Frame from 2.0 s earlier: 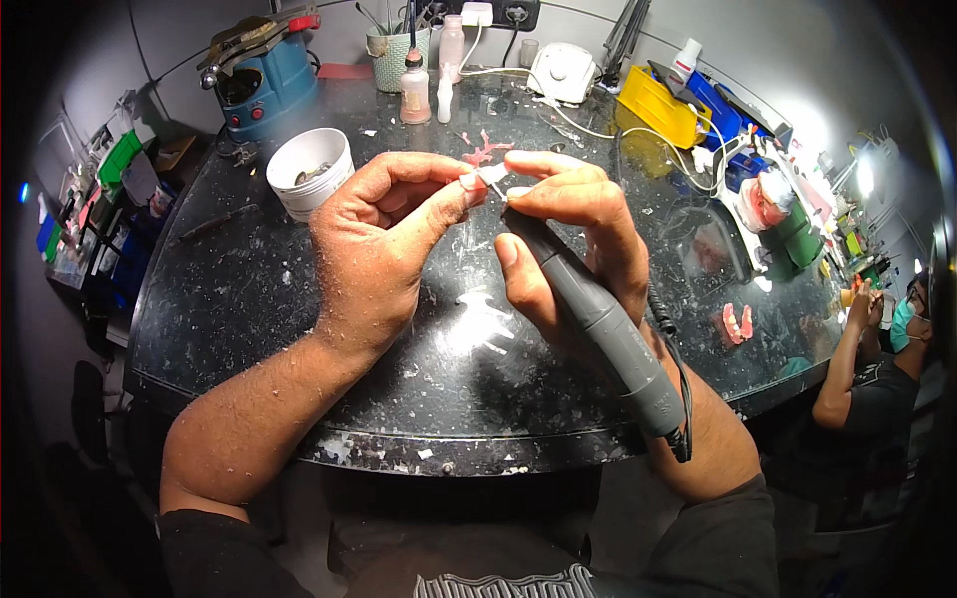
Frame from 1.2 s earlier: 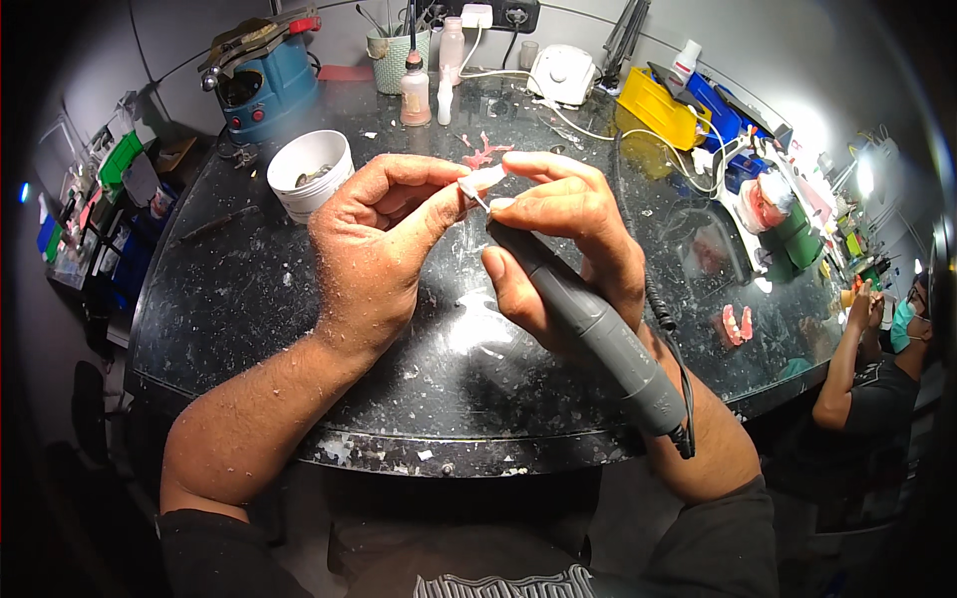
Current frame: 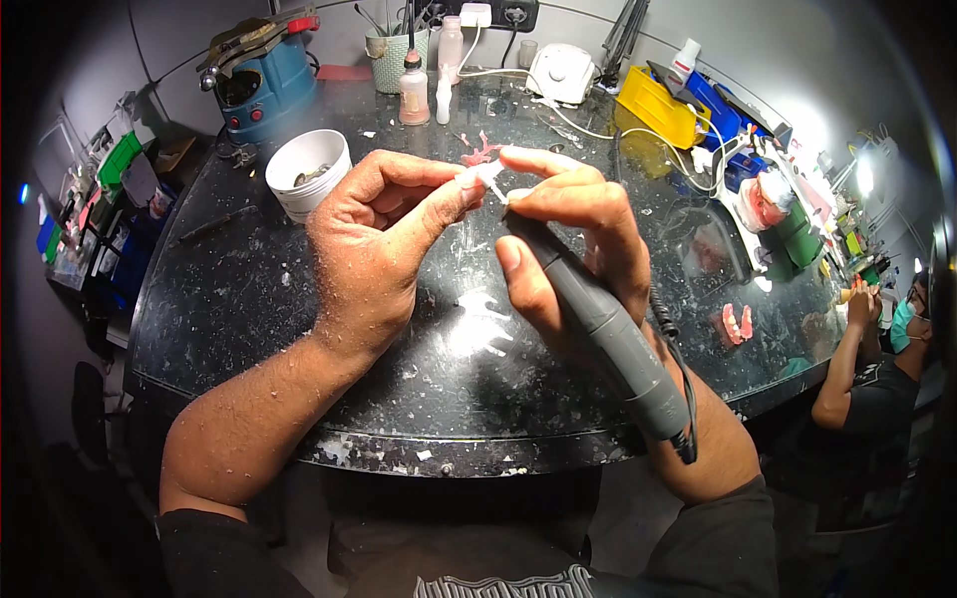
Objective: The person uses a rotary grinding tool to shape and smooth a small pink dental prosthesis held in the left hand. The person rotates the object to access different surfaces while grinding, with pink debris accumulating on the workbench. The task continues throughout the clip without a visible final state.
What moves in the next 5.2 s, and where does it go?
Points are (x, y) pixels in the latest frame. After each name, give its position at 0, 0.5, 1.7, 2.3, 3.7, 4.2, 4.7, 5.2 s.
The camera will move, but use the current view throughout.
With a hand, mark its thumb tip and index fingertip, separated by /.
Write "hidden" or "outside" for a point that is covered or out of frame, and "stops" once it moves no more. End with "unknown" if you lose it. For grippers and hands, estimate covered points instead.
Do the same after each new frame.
gray rotary grinding tool: (603, 323) (592, 323) (607, 317) (589, 322) (599, 280) (626, 237) (624, 251) (656, 241)
small pink dental prosthesis: (480, 175) (480, 176) (480, 172) (485, 176) (492, 183) (478, 172) (495, 199) (489, 186)
left hand: (463, 193)/(456, 179) (462, 195)/(458, 184) (462, 188)/(459, 175) (462, 193)/(463, 190) (446, 166)/(481, 177) (465, 187)/(468, 154) (483, 203)/(495, 183) (471, 191)/(490, 172)
right hand: (501, 248)/(523, 208) (498, 251)/(514, 211) (517, 239)/(535, 196) (493, 253)/(514, 204) (524, 203)/(530, 156) (519, 196)/(529, 154) (521, 193)/(532, 149) (548, 175)/(546, 159)

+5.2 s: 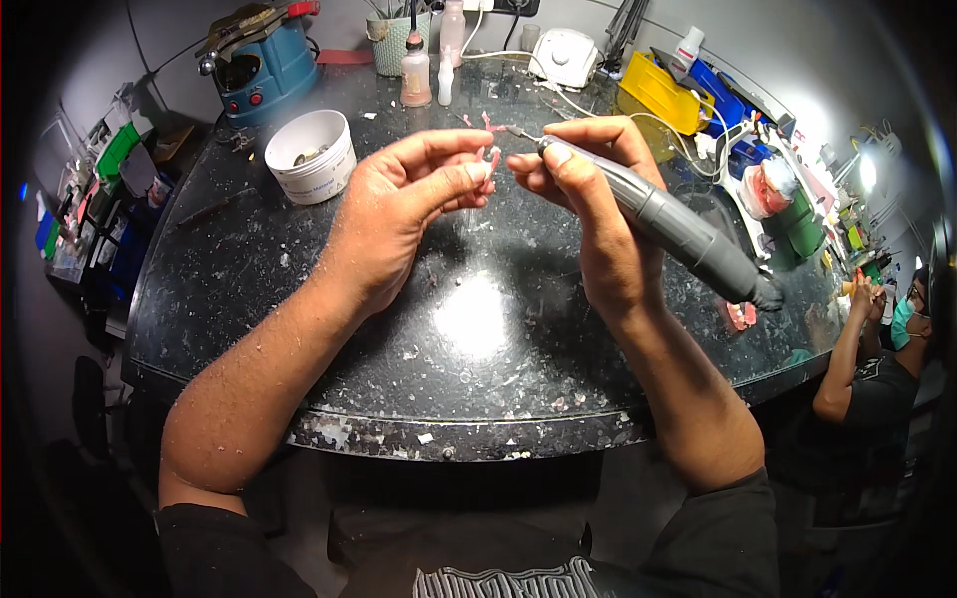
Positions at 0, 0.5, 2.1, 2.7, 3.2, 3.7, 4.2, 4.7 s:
gray rotary grinding tool: (662, 218) (668, 210) (663, 214) (673, 217) (664, 213) (660, 212) (664, 225) (638, 211)
small pink dental prosthesis: (492, 163) (489, 158) (488, 166) (482, 165) (486, 171) (481, 174) (471, 167) (490, 167)
right hand: (553, 150)/(550, 135) (559, 148)/(546, 149) (546, 157)/(536, 150) (556, 160)/(544, 160) (554, 165)/(534, 167) (548, 168)/(529, 170) (564, 142)/(543, 123) (518, 173)/(531, 133)

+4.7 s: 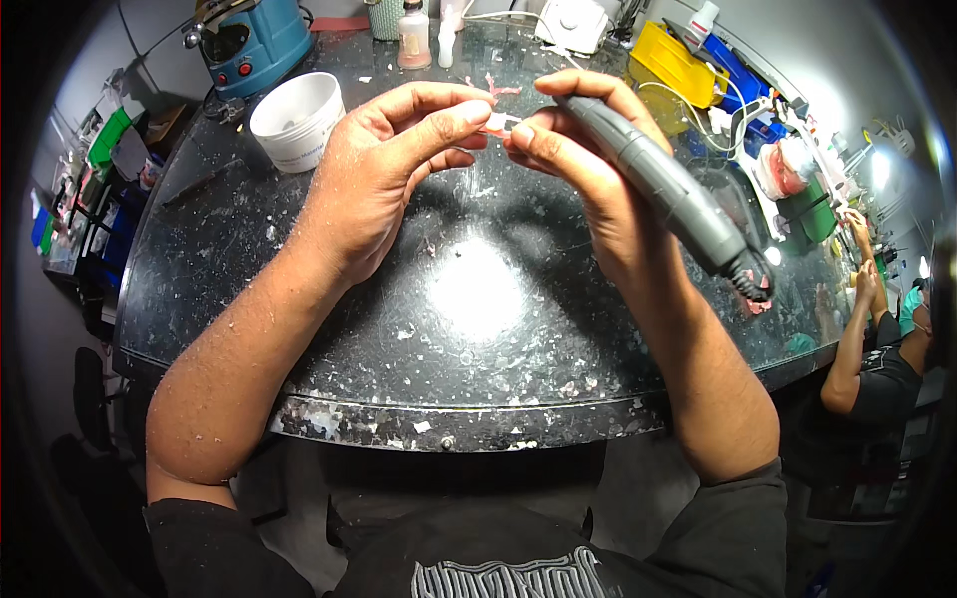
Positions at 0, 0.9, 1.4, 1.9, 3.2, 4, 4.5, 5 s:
gray rotary grinding tool: (662, 179) (616, 212) (634, 201) (638, 196) (609, 252) (606, 264) (613, 256) (660, 193)
small pink dental prosthesis: (498, 126) (500, 126) (484, 125) (507, 142) (470, 124) (470, 128) (467, 127) (483, 139)
left hand: (469, 108)/(487, 107) (465, 118)/(477, 117) (464, 111)/(473, 119) (486, 152)/(486, 155) (466, 130)/(466, 117) (469, 130)/(465, 120) (472, 136)/(458, 115) (500, 152)/(492, 74)
right hand: (530, 131)/(544, 90) (521, 142)/(546, 100) (536, 138)/(546, 104) (536, 136)/(548, 101) (499, 179)/(516, 126) (497, 194)/(506, 139) (500, 190)/(507, 134) (528, 137)/(548, 92)

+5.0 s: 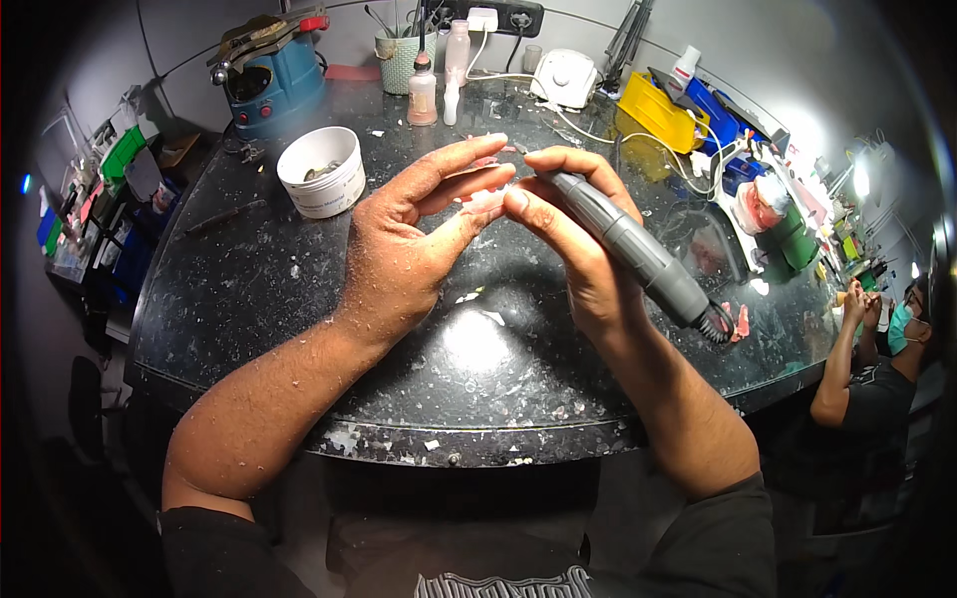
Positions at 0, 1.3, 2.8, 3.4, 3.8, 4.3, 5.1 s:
gray rotary grinding tool: (631, 244) (588, 214) (473, 267) (603, 202) (519, 248) (475, 269) (510, 247)
small pink dental prosthesis: (484, 200) (467, 213) (447, 228) stops
longer pink partial denture with white teeth: (727, 320) (727, 320) (403, 119) (366, 144) hidden hidden (459, 131)
short pink partial denture with white teeth: (743, 321) (743, 321) hidden (410, 167) hidden hidden (682, 262)
left hand: (498, 212)/(492, 144) (446, 184)/(447, 189) (412, 125)/(408, 109) (361, 109)/(377, 120) (416, 203)/(434, 194) (612, 165)/(614, 157) (473, 124)/(471, 120)
right hand: (522, 201)/(538, 160) (534, 191)/(537, 172) (459, 234)/(467, 198) (548, 166)/(539, 171) (461, 245)/(471, 218) (460, 272)/(464, 235) (462, 224)/(473, 200)

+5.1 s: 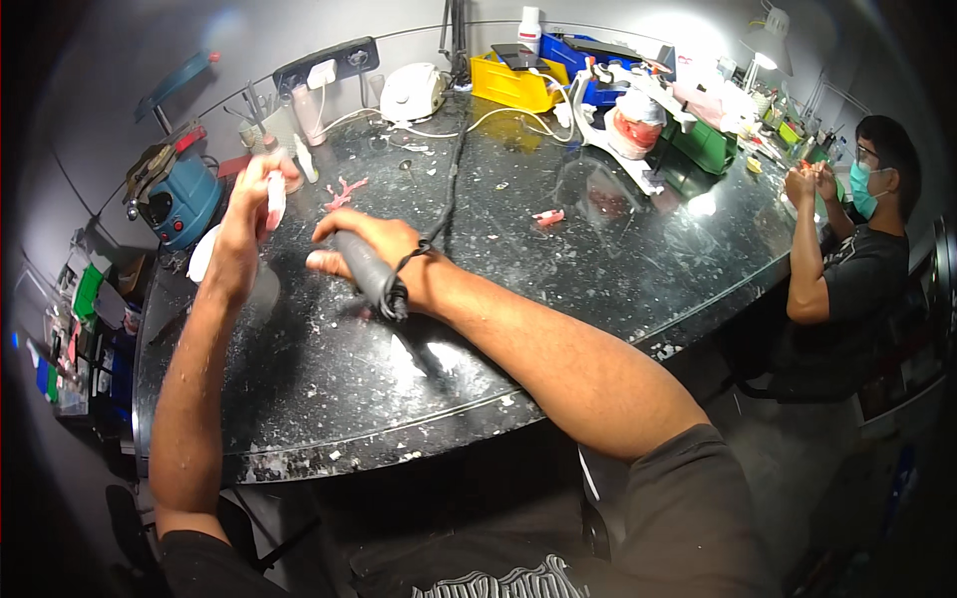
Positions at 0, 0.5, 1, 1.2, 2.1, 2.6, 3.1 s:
gray rotary grinding tool: (368, 271) (405, 259) (418, 244) (424, 237) (400, 269) stops
longer pink partial denture with white teeth: (275, 200) (304, 228) (297, 227) (307, 224) (300, 234) stops
left hand: (283, 189)/(289, 184) (303, 252)/(312, 233) (307, 263)/(301, 243) (308, 259)/(303, 243) stops
right hand: (315, 269)/(326, 244) (336, 238)/(339, 197) (347, 213)/(344, 175) (344, 217)/(341, 181) (330, 260)/(333, 227) stops

